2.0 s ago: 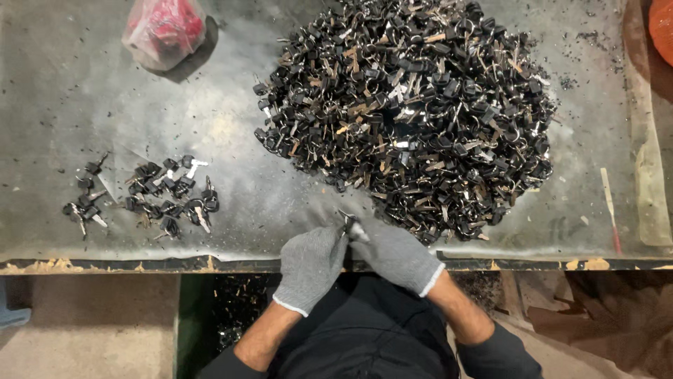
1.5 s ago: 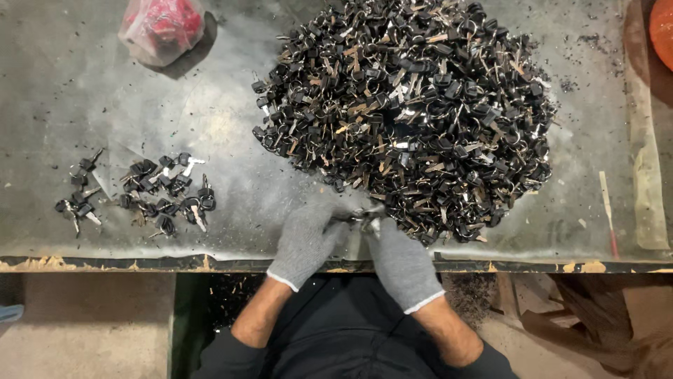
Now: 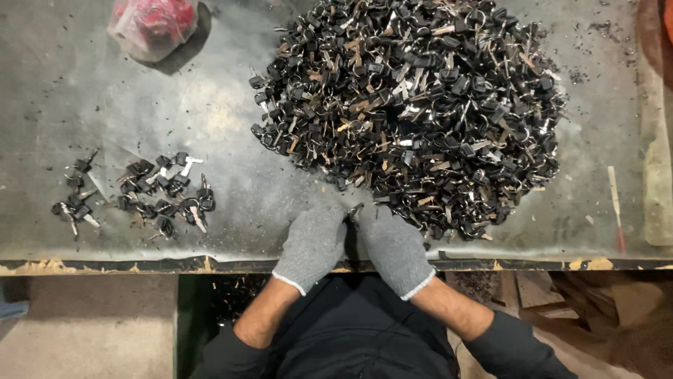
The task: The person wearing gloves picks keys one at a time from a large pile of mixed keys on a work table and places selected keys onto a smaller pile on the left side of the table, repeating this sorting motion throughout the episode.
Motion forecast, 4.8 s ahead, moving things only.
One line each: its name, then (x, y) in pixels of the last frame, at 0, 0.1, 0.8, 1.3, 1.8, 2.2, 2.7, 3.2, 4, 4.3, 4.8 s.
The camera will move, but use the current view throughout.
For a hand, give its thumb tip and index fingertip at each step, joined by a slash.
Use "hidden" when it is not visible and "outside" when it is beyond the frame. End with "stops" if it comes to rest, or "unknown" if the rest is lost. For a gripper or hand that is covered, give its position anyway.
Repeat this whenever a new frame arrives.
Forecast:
black-headed keys on a ring: (352, 214) (354, 215) (351, 218) (349, 220) (348, 214) (345, 208) (352, 219) (351, 215) (349, 213) (286, 211) (185, 203)
small metal blade: hidden hidden (360, 227) (355, 225) (360, 222) (356, 220) (353, 238) (356, 233) (360, 225) (370, 240) (370, 228)
left hand: (343, 227)/(341, 218) (344, 227)/(341, 218) (336, 230)/(337, 215) (338, 232)/(342, 218) (334, 229)/(332, 201) (332, 231)/(337, 210) (336, 231)/(335, 218) (334, 233)/(337, 210) (342, 234)/(344, 220) (279, 212)/(280, 205) (357, 248)/(362, 212)
right hand: (369, 224)/(371, 218) (369, 231)/(374, 221) (359, 241)/(372, 235) (358, 233)/(370, 220) (360, 233)/(369, 227) (349, 233)/(356, 219) (363, 251)/(365, 225) (363, 252)/(367, 228) (365, 237)/(372, 216) (368, 248)/(371, 240) (371, 242)/(376, 223)

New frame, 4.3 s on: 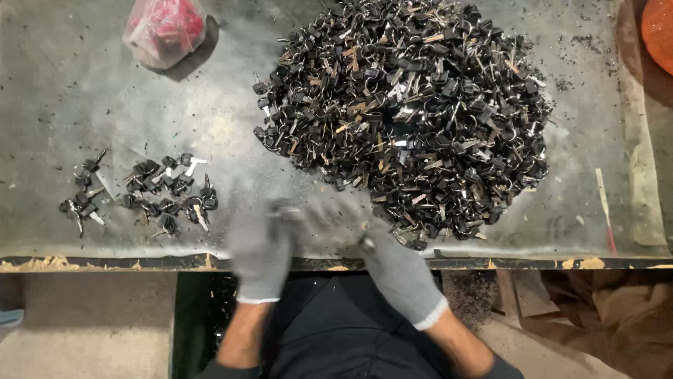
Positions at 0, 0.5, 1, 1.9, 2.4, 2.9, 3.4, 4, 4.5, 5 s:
black-headed keys on a ring: (286, 213) (188, 202) stops
black-headed keys on a ring: hidden (359, 224) (365, 228) (350, 220) (351, 221) (349, 218) (341, 217) (342, 213) (345, 213) (352, 215)
small metal blade: (368, 242) (368, 230) (373, 245) (359, 234) (352, 228) (364, 216) (360, 221) (356, 226) stops
left hand: (279, 213)/(280, 206) (355, 250)/(360, 215) (358, 234)/(357, 214) (338, 231)/(338, 222) (339, 231)/(339, 225) (338, 232)/(338, 221) (336, 238)/(339, 225) (334, 233)/(337, 220) (336, 236)/(340, 223) (335, 234)/(338, 226)
right hand: (366, 249)/(369, 242) (369, 244)/(373, 225) (374, 256)/(381, 238) (369, 237)/(368, 225) (364, 236)/(369, 224) (361, 230)/(370, 221) (363, 240)/(371, 216) (357, 236)/(363, 220) (358, 239)/(362, 206) (358, 238)/(370, 227)

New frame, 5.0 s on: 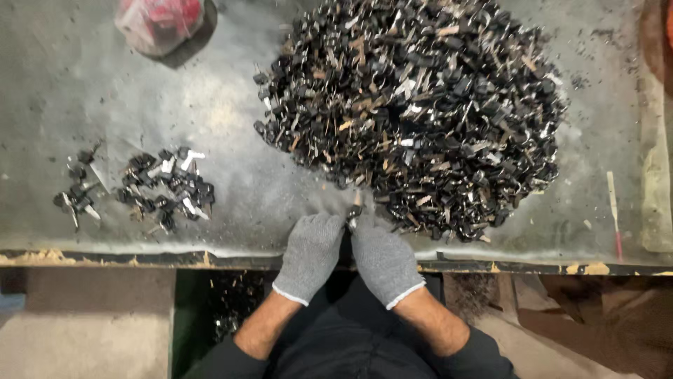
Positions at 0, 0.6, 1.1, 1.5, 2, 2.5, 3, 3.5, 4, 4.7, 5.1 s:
black-headed keys on a ring: (353, 212) (353, 211) (355, 218) (343, 216) (352, 221) (354, 214) (356, 215) (354, 223) (356, 231) (349, 214) (355, 220)
small metal blade: (352, 223) (357, 228) (360, 232) (352, 233) (357, 227) (363, 226) (359, 224) (356, 250) (365, 233) (354, 228) (356, 227)
left hand: (336, 231)/(339, 222) (333, 235)/(344, 212) (337, 231)/(336, 223) (337, 239)/(335, 235) (339, 235)/(335, 235) (340, 237)/(337, 233) (342, 235)/(336, 237) (345, 224)/(360, 203) (350, 223)/(344, 211) (339, 230)/(341, 222) (339, 233)/(342, 223)
right hand: (359, 235)/(372, 223) (363, 242)/(367, 220) (363, 245)/(369, 237) (351, 242)/(356, 219) (366, 237)/(376, 212) (363, 239)/(370, 215) (364, 233)/(373, 211) (358, 268)/(367, 252) (362, 249)/(372, 238) (359, 237)/(367, 190) (360, 239)/(368, 232)

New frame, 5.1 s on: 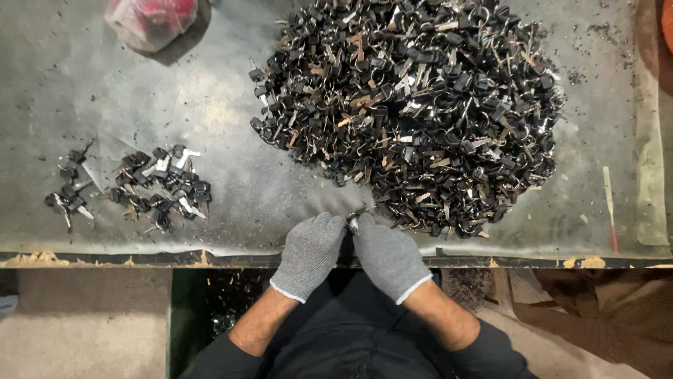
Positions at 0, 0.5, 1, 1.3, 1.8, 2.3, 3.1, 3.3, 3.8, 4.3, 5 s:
black-headed keys on a ring: (353, 218) (354, 208) (353, 209) (354, 217) (350, 209) (204, 216) stops
black-headed keys on a ring: hidden hidden hidden hidden hidden (348, 179) (350, 214) (350, 214) (353, 212) stops
left hand: (337, 231)/(341, 221) (336, 227)/(342, 203) (335, 228)/(337, 216) (339, 233)/(337, 227) (337, 225)/(327, 226) (345, 174)/(335, 173) (335, 225)/(335, 203) (340, 229)/(329, 214) (340, 232)/(337, 220) (338, 226)/(340, 215) (335, 233)/(341, 213)
right hand: (359, 237)/(367, 229) (363, 234)/(369, 217) (366, 234)/(371, 226) (367, 236)/(371, 233) (361, 233)/(368, 217) (361, 238)/(371, 214) (357, 244)/(367, 233) (357, 244)/(365, 228) (354, 237)/(363, 230) (360, 230)/(365, 226) (363, 230)/(372, 220)

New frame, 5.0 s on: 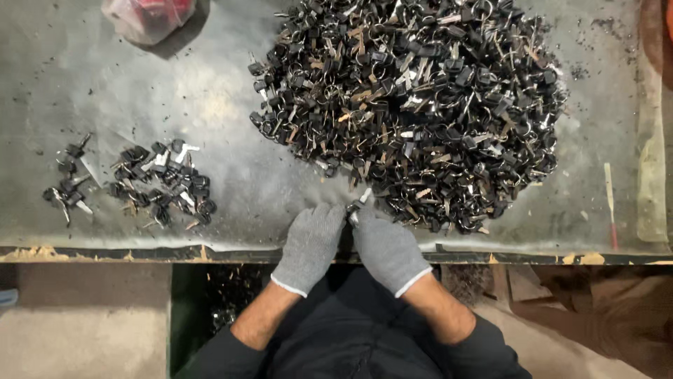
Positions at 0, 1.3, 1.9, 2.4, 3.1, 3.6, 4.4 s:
left hand: (335, 228)/(341, 208) (338, 222)/(327, 188) (330, 232)/(340, 208) (330, 228)/(334, 217) (335, 211)/(338, 201) (333, 217)/(333, 208) (334, 217)/(337, 209)
right hand: (363, 225)/(372, 216) (356, 220)/(364, 212) (359, 238)/(363, 227) (354, 232)/(367, 207) (356, 240)/(364, 230) (346, 227)/(357, 217) (358, 218)/(370, 209)

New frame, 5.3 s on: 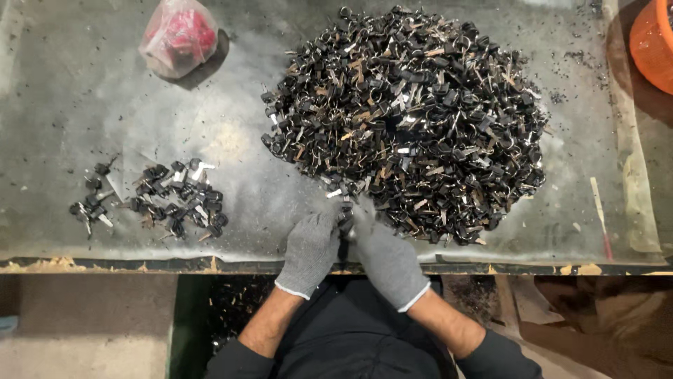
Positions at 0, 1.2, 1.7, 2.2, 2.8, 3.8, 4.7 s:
black-headed keys on a ring: (346, 219) (353, 222) (226, 215) stops
black-headed keys on a ring: (345, 188) (345, 188) (351, 191) (347, 220) stops
left hand: (334, 231)/(338, 202) (342, 241)/(335, 245) (359, 196)/(348, 181) (342, 237)/(346, 220) (339, 243)/(337, 225) (340, 241)/(346, 218) (340, 249)/(338, 246)
right hand: (362, 232)/(363, 209) (361, 242)/(372, 217) (361, 248)/(366, 231) (364, 251)/(373, 242) (358, 260)/(360, 243) (368, 247)/(368, 228) (360, 251)/(367, 236)

